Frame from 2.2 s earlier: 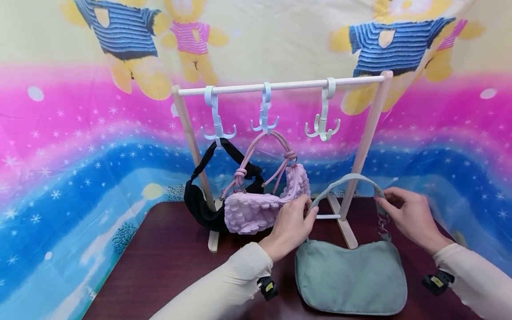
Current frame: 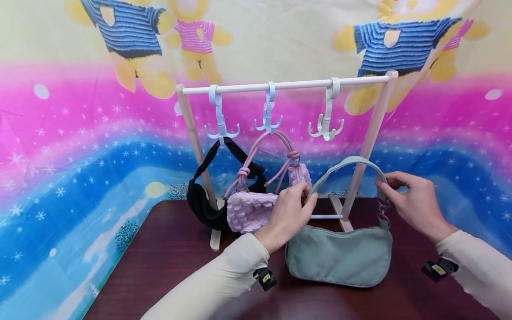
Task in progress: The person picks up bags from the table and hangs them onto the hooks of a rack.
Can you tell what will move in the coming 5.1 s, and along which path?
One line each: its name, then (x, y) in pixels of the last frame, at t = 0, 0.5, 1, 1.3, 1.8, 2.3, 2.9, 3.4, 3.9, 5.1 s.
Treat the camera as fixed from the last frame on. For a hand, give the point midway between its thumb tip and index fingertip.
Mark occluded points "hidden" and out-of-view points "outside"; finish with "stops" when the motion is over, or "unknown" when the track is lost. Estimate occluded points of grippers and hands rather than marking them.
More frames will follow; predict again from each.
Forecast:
sage green shoulder bag: (339, 253) (336, 240) (335, 237) (334, 232) (331, 230) (329, 226) (325, 222) (323, 220) (321, 219) (318, 216)
left hand: (317, 198) (316, 195) (316, 190) (316, 187) (312, 183) (312, 178) (308, 175) (305, 171) (302, 169) (301, 165)
right hand: (381, 182) (382, 176) (380, 172) (379, 170) (377, 165) (375, 159) (369, 152) (368, 150) (365, 148) (358, 147)

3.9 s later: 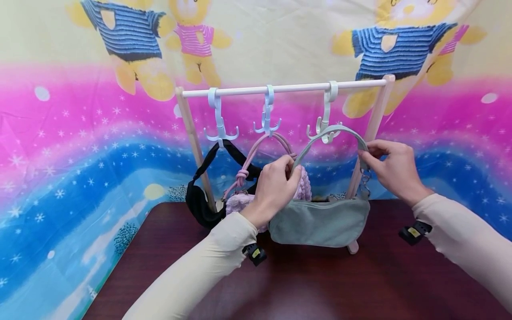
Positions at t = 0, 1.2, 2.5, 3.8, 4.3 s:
right hand: (363, 151) (356, 150) (352, 153) (351, 158) (350, 160)

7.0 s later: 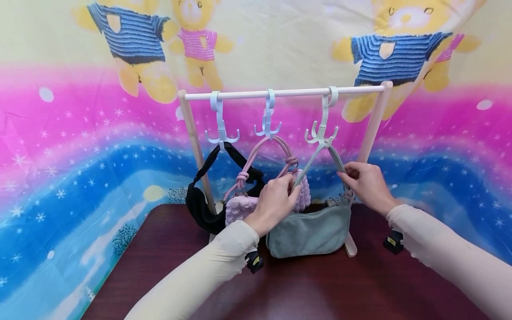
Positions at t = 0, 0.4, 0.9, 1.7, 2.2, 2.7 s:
left hand: (299, 189) (300, 191) (299, 194) (294, 193) (293, 194) (290, 195)

